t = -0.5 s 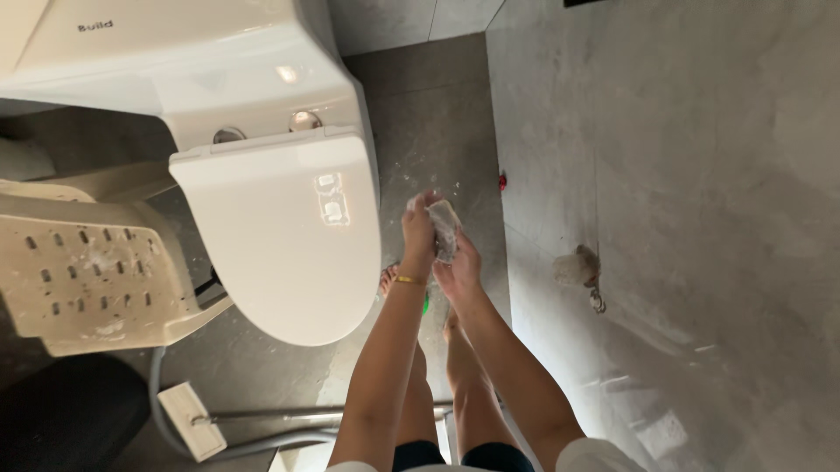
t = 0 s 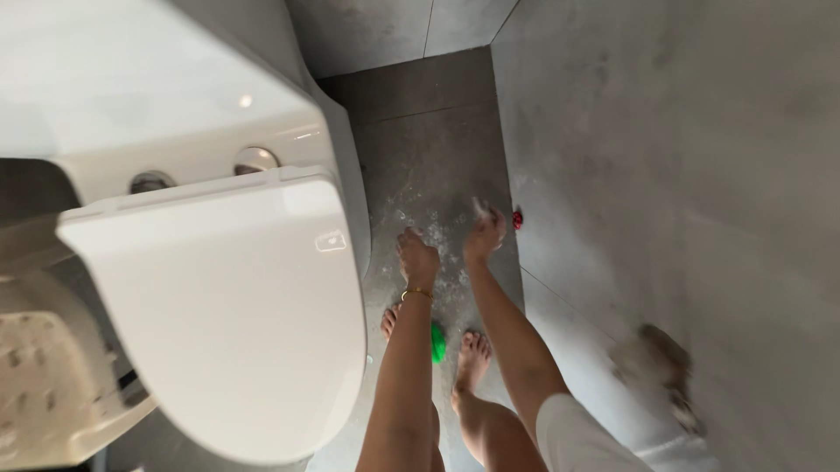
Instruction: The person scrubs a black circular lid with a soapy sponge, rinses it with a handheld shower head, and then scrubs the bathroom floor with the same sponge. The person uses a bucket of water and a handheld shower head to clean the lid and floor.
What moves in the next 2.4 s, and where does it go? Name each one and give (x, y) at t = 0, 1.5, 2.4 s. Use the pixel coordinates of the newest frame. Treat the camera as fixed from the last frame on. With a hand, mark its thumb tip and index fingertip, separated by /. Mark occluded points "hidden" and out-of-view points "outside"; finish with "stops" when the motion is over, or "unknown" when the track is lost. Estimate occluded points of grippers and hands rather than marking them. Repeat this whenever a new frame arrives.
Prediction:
soapy grey sponge: (482, 212) (447, 172) (365, 201)
left hand: (425, 250)/(418, 232) (393, 303)/(385, 276) (393, 302)/(377, 289)
right hand: (482, 216)/(485, 206) (436, 190)/(436, 171) (376, 232)/(358, 212)

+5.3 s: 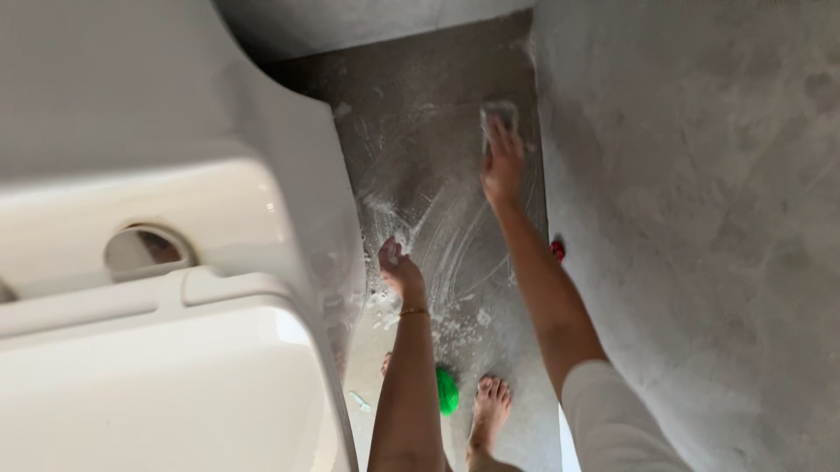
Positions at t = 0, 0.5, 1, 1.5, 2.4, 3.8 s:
soapy grey sponge: (500, 125) (546, 120) (381, 100) (374, 151) (453, 212) outside
left hand: (401, 257)/(391, 240) (403, 229)/(405, 216) (400, 225)/(406, 214) (391, 260)/(398, 247) (429, 244)/(438, 237) outside/(521, 437)
right hand: (482, 143)/(479, 138) (513, 162)/(519, 136) (384, 127)/(380, 115) (365, 176)/(358, 164) (461, 227)/(446, 206) outside

